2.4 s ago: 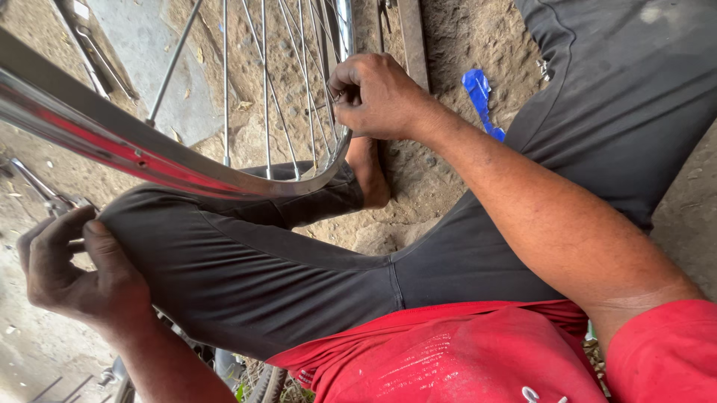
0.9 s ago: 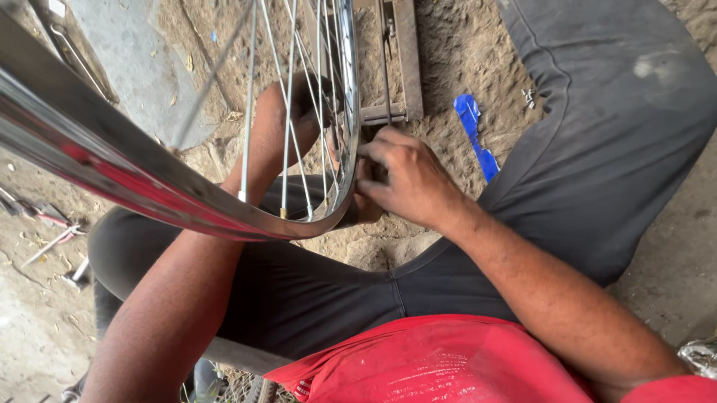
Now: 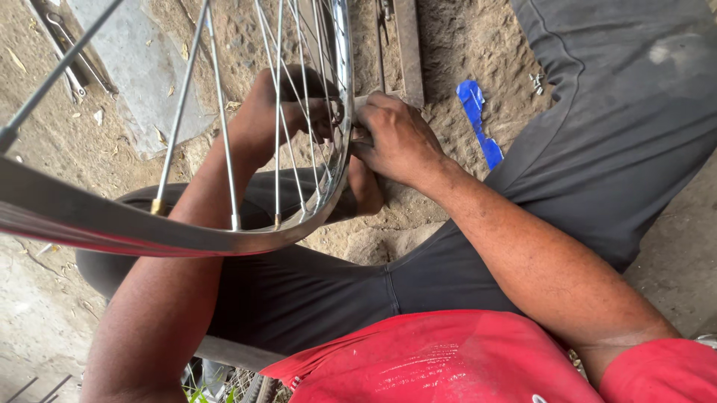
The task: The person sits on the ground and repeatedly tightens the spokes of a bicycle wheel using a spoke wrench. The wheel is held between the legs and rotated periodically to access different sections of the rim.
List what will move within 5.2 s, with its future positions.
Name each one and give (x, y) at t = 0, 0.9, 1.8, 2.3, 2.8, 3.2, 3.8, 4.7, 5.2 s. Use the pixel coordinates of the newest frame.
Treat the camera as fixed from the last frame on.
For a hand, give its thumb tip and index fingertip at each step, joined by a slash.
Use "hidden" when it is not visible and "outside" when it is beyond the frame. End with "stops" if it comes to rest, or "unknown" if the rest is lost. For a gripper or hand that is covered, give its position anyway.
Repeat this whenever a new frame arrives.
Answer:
chrome spoked bicycle wheel: (241, 140) (241, 141) (236, 125) (259, 109) (253, 118) (258, 113) (303, 59) outside (387, 51)
small metal spoke wrench: (335, 112) (333, 100) (338, 122) (341, 129) (344, 136) (341, 133) hidden hidden hidden
left hand: (325, 103)/(331, 98) (335, 107)/(332, 91) (352, 128)/(352, 102) (339, 149)/(324, 127) (317, 115)/(320, 111) (264, 110)/(299, 105) (356, 102)/(350, 83) (353, 153)/(351, 135) (352, 108)/(347, 96)
right hand: (354, 143)/(357, 120) (355, 151)/(362, 134) (375, 160)/(377, 145) (386, 96)/(391, 86) (387, 99)/(387, 96) (407, 84)/(401, 90) (430, 86)/(427, 72) (334, 169)/(346, 145) (377, 177)/(381, 160)

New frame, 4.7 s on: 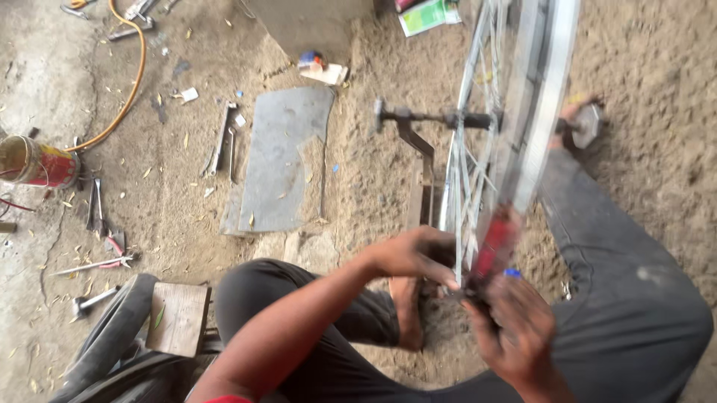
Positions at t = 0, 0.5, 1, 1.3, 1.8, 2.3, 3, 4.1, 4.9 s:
chrome spoked bicycle wheel: (493, 140) (496, 223) (523, 241) (499, 236) (389, 209) (385, 214) (381, 218) (399, 221) (529, 253)
left hand: (454, 282)/(454, 268) (448, 246)/(448, 235) (451, 239)/(450, 227) (442, 232)/(446, 216) (446, 232)/(449, 218) (454, 238)/(458, 218) (461, 241)/(452, 224) (447, 237)/(450, 222) (448, 246)/(454, 238)
right hand: (464, 290)/(480, 279) (454, 308)/(462, 296) (459, 300)/(464, 270) (451, 294)/(462, 275) (454, 294)/(458, 267) (452, 292)/(461, 270) (452, 290)/(461, 268) (450, 296)/(456, 279) (451, 297)/(449, 277)

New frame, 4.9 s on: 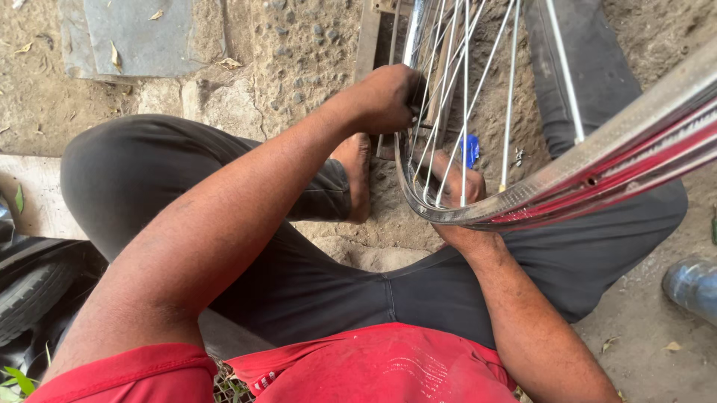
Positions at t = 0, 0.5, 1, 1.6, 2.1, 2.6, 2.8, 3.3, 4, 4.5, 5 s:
chrome spoked bicycle wheel: (510, 123) (518, 121) (484, 116) (331, 85) (340, 82) (354, 90) (355, 89) (338, 90) (336, 87) (370, 91) (354, 99)
small metal spoke wrench: hidden hidden hidden (432, 77) (427, 106) (434, 109) (430, 126) (418, 123) (406, 120) (418, 128) (436, 139)
left hand: (407, 113)/(414, 102) (403, 111)/(407, 99) (407, 103)/(413, 98) (421, 90)/(424, 71) (427, 107)/(437, 93) (444, 120)/(458, 101) (429, 133)/(447, 109) (426, 81)/(420, 87) (399, 97)/(397, 95) (419, 123)/(417, 110) (440, 136)/(451, 128)
right hand: (416, 178)/(417, 156) (420, 183)/(432, 155) (430, 188)/(433, 183) (427, 189)/(433, 156) (422, 190)/(433, 159) (425, 199)/(437, 171) (432, 205)/(446, 179) (422, 197)/(436, 173) (422, 200)/(436, 176) (439, 206)/(446, 181) (435, 214)/(442, 188)

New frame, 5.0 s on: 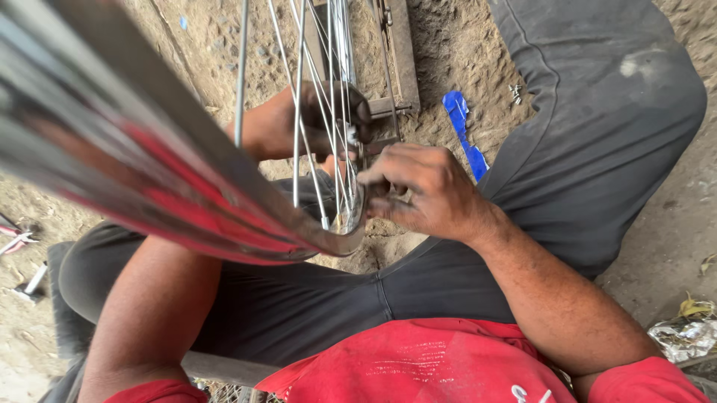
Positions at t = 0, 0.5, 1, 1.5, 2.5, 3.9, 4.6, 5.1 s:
chrome spoked bicycle wheel: (241, 140) (243, 145) (241, 140) (238, 143) (315, 121) (318, 114) (240, 143) (259, 124)
small metal spoke wrench: (351, 135) (351, 111) hidden hidden hidden hidden (348, 115) hidden
left hand: (349, 132)/(364, 118) (361, 109)/(345, 97) (338, 90)/(331, 72) (350, 100)/(335, 78) (346, 114)/(347, 87) (341, 119)/(351, 102) (354, 118)/(358, 114) (332, 104)/(328, 100)
right hand: (366, 212)/(367, 183) (370, 186)/(362, 147) (368, 192)/(362, 154) (368, 191)/(360, 156) (372, 190)/(368, 169) (363, 196)/(367, 176) (365, 193)/(365, 169) (370, 191)/(364, 163)

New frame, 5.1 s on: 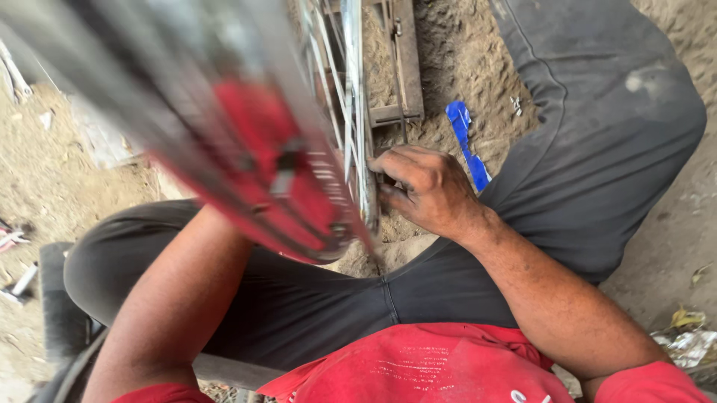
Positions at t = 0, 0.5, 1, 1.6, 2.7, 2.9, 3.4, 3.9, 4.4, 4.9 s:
chrome spoked bicycle wheel: (269, 123) (452, 94) (441, 87) (450, 91) (250, 115) (246, 115) (248, 122) (249, 124) (246, 124) (274, 106)
small metal spoke wrench: hidden hidden hidden hidden (357, 94) (359, 121) (351, 118) (364, 123) (360, 129) (363, 151)
left hand: (340, 108)/(337, 104) (356, 112)/(356, 105) (356, 116)/(362, 105) (365, 115)/(353, 105) (354, 103)/(358, 91) (358, 106)/(364, 105) (361, 121)/(376, 102) (362, 127)/(380, 107) (350, 137)/(370, 112) (357, 145)/(367, 122)

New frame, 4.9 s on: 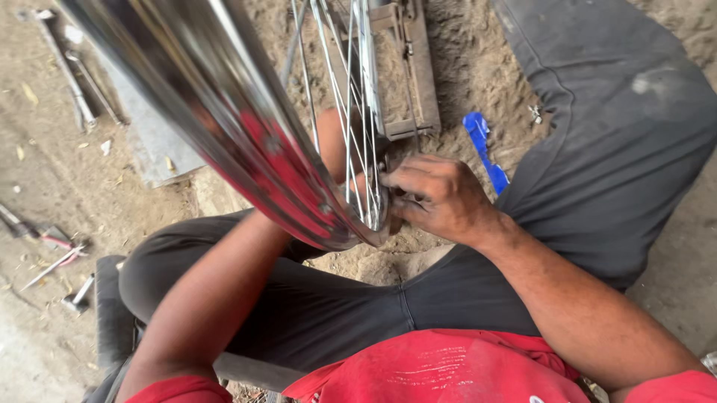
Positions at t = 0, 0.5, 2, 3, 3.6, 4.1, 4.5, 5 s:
chrome spoked bicycle wheel: (286, 123) (291, 126) (278, 134) (271, 131) (266, 146) stops
small metal spoke wrench: (374, 159) (378, 178) hidden hidden (373, 129) (373, 115) (367, 124) hidden
left hand: (366, 155)/(375, 131) (325, 113)/(322, 89) (393, 125)/(383, 125) (362, 101)/(361, 83) (365, 124)/(359, 110) (375, 121)/(371, 110) (371, 116)/(369, 97) (371, 124)/(343, 130)
right hand: (392, 206)/(388, 178) (400, 229)/(408, 197) (400, 184)/(406, 174) (398, 190)/(391, 160) (394, 191)/(391, 165) (395, 191)/(391, 166) (393, 198)/(388, 172) (392, 197)/(390, 175)

